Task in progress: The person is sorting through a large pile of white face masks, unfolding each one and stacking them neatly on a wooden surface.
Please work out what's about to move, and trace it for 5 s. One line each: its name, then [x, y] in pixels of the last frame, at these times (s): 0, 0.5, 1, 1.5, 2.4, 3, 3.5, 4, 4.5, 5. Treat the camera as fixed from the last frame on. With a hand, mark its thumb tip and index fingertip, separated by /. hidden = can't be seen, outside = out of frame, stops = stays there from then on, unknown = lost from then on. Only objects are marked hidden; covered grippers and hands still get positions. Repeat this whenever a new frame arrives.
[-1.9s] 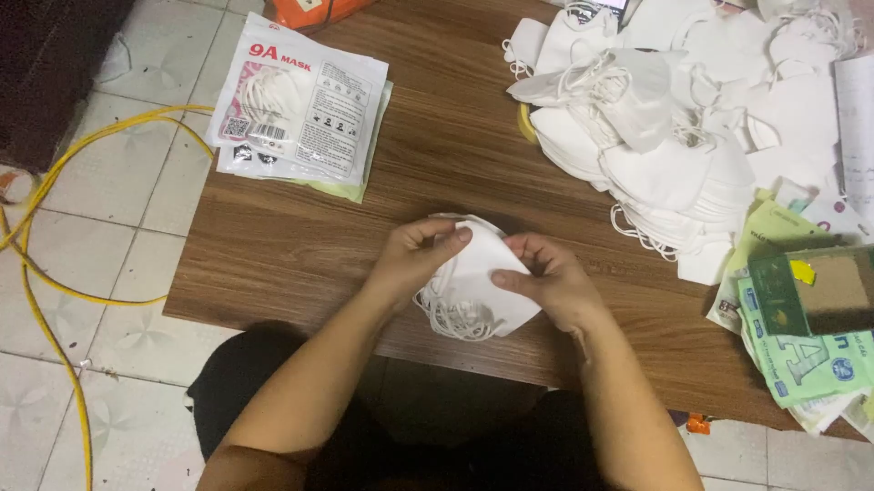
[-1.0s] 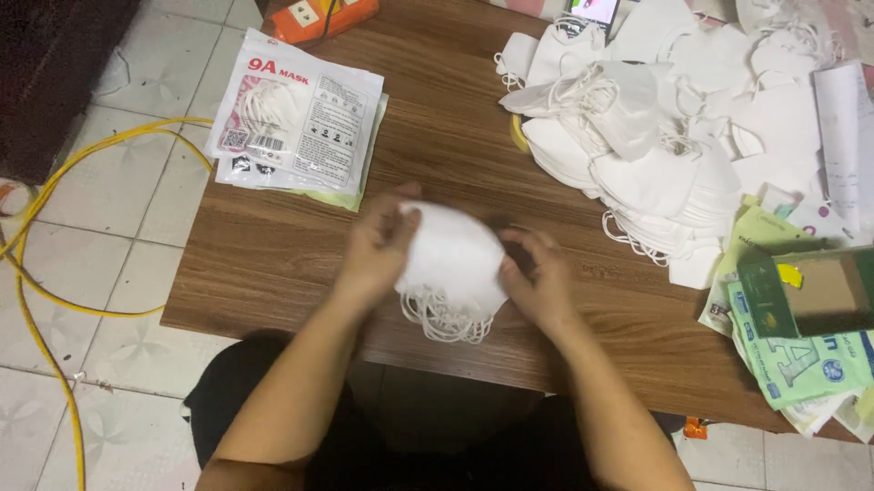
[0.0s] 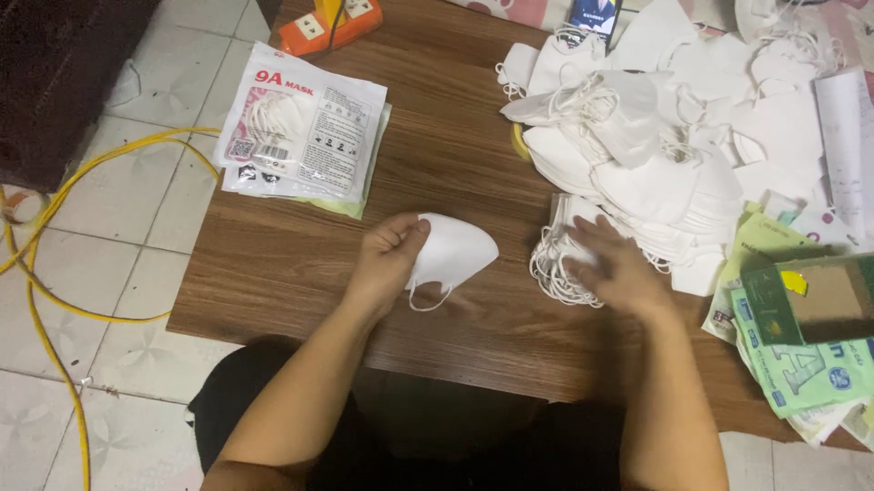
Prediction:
bunch of white face masks: [451, 254] [460, 264] [457, 256] [452, 274] [471, 273] [468, 271] [464, 262] [470, 291] [479, 294] [475, 273]
white face mask: hidden hidden [590, 233] [493, 296] hidden hidden hidden hidden hidden hidden
white face mask: hidden hidden hidden hidden hidden hidden [568, 249] [487, 297] hidden hidden
left hand: [422, 224]/[434, 222] [433, 236]/[445, 235] [434, 238]/[444, 234] [456, 250]/[466, 248] [451, 247]/[464, 247] [444, 245]/[456, 247] [441, 241]/[453, 241] [456, 254]/[469, 250] [464, 261]/[475, 253] [460, 254]/[471, 245]
right hand: [569, 269]/[563, 231] [581, 242]/[611, 209] [609, 223]/[612, 219] [508, 269]/[512, 264] [588, 239]/[615, 214] [594, 238]/[612, 216] [584, 244]/[595, 236] [498, 271]/[503, 275] [496, 271]/[500, 274] [596, 232]/[615, 216]

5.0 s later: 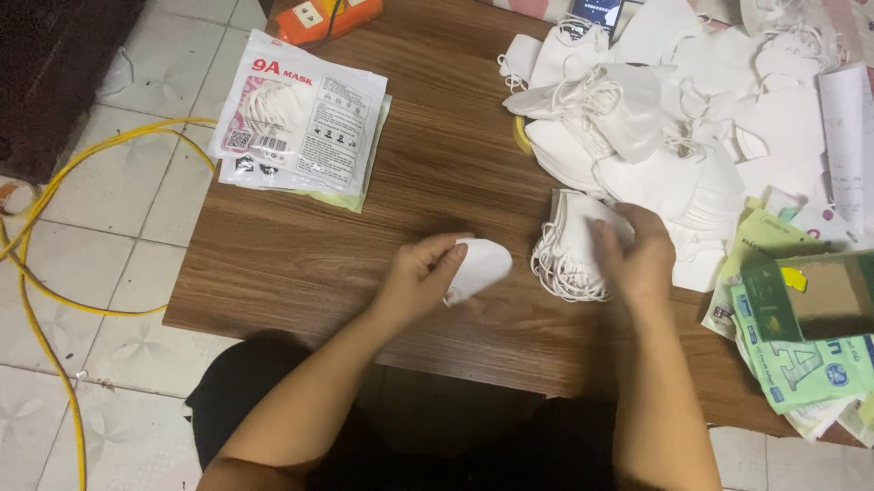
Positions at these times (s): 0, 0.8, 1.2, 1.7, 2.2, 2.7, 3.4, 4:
bunch of white face masks: [477, 267] [465, 257] [473, 277] [481, 284] [477, 283] [483, 277] [477, 273] [477, 286]
white face mask: hidden [551, 262] [488, 279] hidden hidden hidden hidden hidden
white face mask: hidden hidden hidden hidden hidden hidden [589, 235] [499, 287]
left hand: [462, 247]/[473, 239] [444, 231]/[453, 226] [451, 239]/[461, 232] [465, 251]/[476, 239] [458, 248]/[468, 239] [456, 249]/[466, 246] [452, 245]/[460, 243] [461, 252]/[471, 247]
right hand: [599, 227]/[617, 212] [583, 243]/[590, 235] [510, 259]/[514, 256] [508, 261]/[514, 261] [496, 277]/[501, 262] [591, 238]/[617, 213] [608, 224]/[621, 222] [519, 263]/[527, 261]

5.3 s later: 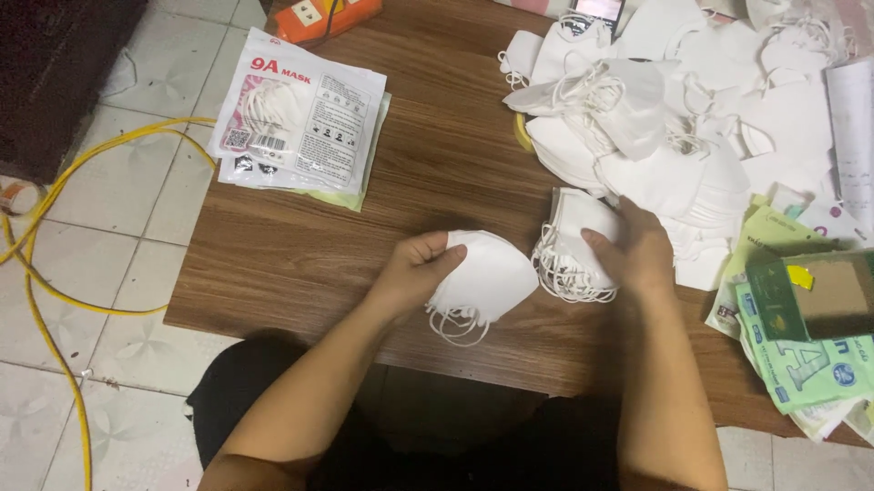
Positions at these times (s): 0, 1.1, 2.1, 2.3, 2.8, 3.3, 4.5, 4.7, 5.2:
bunch of white face masks: [482, 278] [480, 278] [475, 270] [476, 270] [474, 272] [469, 273] [472, 262] [476, 269] [471, 270]
white face mask: hidden hidden [580, 243] [580, 243] [576, 242] [523, 301] hidden hidden hidden
left hand: [461, 250]/[468, 246] [460, 250]/[466, 247] [453, 244]/[461, 240] [455, 245]/[464, 240] [452, 245]/[460, 240] [461, 251]/[469, 247] [451, 240]/[460, 227] [454, 244]/[465, 236] [450, 241]/[461, 235]
right hand: [585, 234]/[624, 205] [592, 236]/[606, 220] [597, 239]/[603, 224] [585, 245]/[597, 227] [579, 244]/[593, 229] [530, 264]/[530, 257] [580, 237]/[585, 228] [577, 248]/[603, 222] [603, 225]/[612, 220]

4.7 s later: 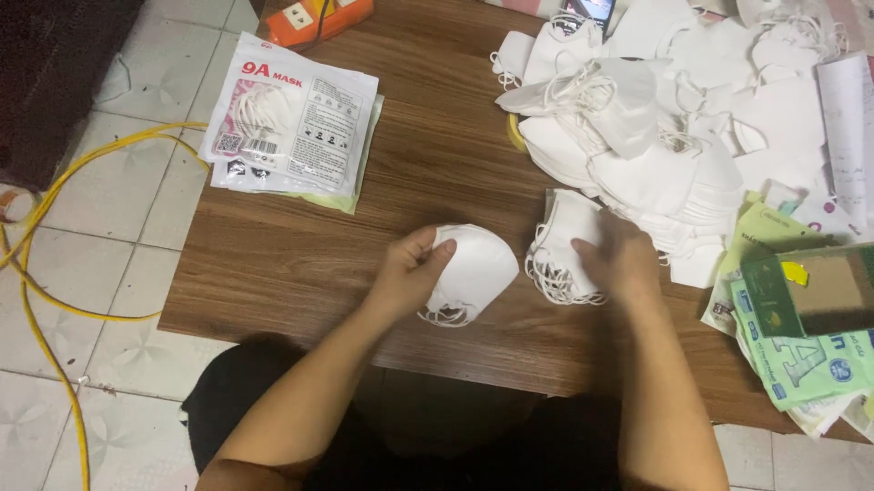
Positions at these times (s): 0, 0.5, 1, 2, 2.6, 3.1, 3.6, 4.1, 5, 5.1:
bunch of white face masks: [472, 270] [468, 271] [455, 272] [478, 285] [449, 253] [465, 276] [470, 276] [479, 274] [475, 269] [473, 267]
white face mask: hidden [579, 232] [515, 286] [487, 285] [529, 250] [484, 265] [484, 267] [485, 269] hidden hidden
left hand: [450, 245]/[460, 237] [446, 243]/[457, 236] [454, 246]/[463, 240] [450, 244]/[463, 240] [422, 222]/[437, 220] [439, 233]/[453, 229] [437, 232]/[453, 227] [451, 237]/[460, 237] [443, 236]/[453, 234] [443, 235]/[453, 234]
right hand: [574, 247]/[599, 220] [599, 224]/[608, 218] [530, 262]/[537, 243] [500, 279]/[510, 250] [583, 246]/[582, 236] [529, 253]/[531, 254] [525, 254]/[527, 256] [527, 255]/[530, 256] [616, 228]/[628, 220] [613, 230]/[631, 222]

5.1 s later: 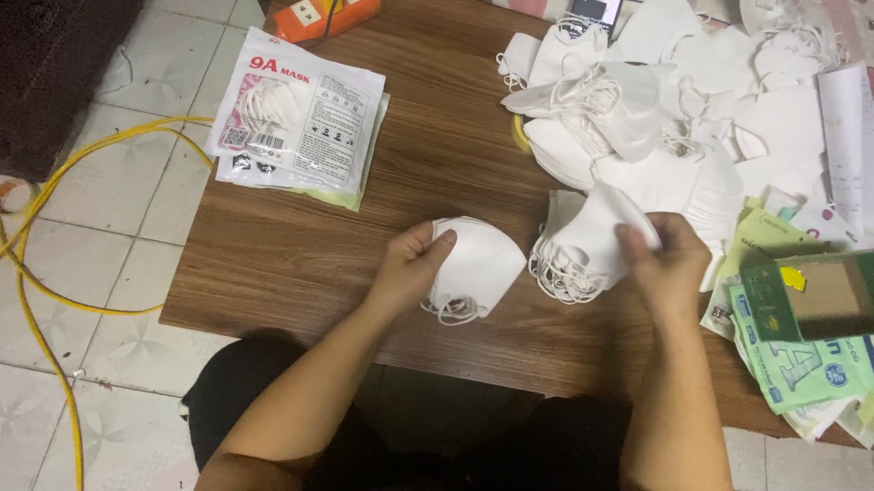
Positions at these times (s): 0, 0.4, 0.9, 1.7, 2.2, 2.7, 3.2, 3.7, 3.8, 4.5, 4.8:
bunch of white face masks: [477, 267] [464, 284] [486, 293] [486, 280] [485, 279] [482, 272] [478, 290] [488, 289] [492, 289] [483, 276] [484, 277]
white face mask: [604, 235] [503, 292] [495, 292] hidden hidden hidden hidden hidden hidden hidden hidden
white face mask: hidden hidden hidden hidden hidden [603, 235] [502, 291] [497, 289] hidden hidden hidden
left hand: [447, 235]/[457, 234] [463, 248]/[471, 247] [461, 247]/[478, 250] [462, 248]/[469, 242] [460, 247]/[466, 242] [456, 243]/[461, 237] [465, 256]/[476, 249] [464, 245]/[479, 245] [483, 262]/[487, 252] [458, 244]/[466, 234] [459, 244]/[466, 237]
right hand: [615, 233]/[634, 226] [514, 268]/[524, 263] [504, 271]/[513, 269] [591, 249]/[618, 226] [593, 248]/[621, 222] [630, 228]/[639, 226] [518, 265]/[529, 262] [515, 260]/[527, 263] [512, 259]/[524, 263] [590, 244]/[621, 225] [589, 251]/[614, 240]

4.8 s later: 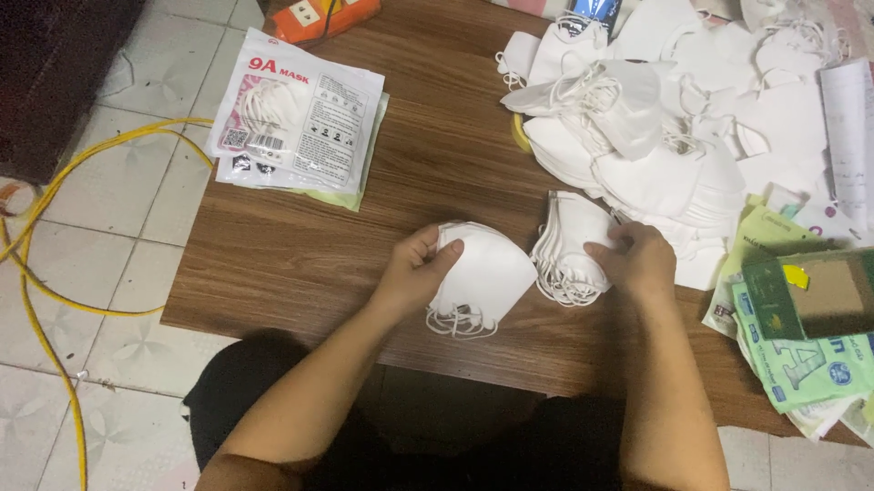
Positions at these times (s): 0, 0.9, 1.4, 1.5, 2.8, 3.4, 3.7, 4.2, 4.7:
white face mask: [584, 239] [579, 251] [498, 287] [497, 287] hidden hidden hidden hidden hidden
white face mask: hidden hidden hidden hidden [583, 239] [510, 266] [487, 268] [486, 250] [422, 223]
left hand: [457, 243]/[464, 235] [452, 239]/[459, 233] [457, 246]/[472, 240] [457, 245]/[472, 240] [461, 263]/[477, 249] [466, 233]/[473, 244] [476, 238]/[476, 237] [459, 221]/[464, 216] [371, 184]/[386, 175]
right hand: [588, 249]/[613, 238] [593, 242]/[607, 233] [506, 265]/[519, 269] [504, 264]/[517, 270] [597, 247]/[625, 228] [529, 249]/[537, 245] [502, 253]/[509, 251] [517, 264]/[530, 245] [482, 252]/[505, 217]

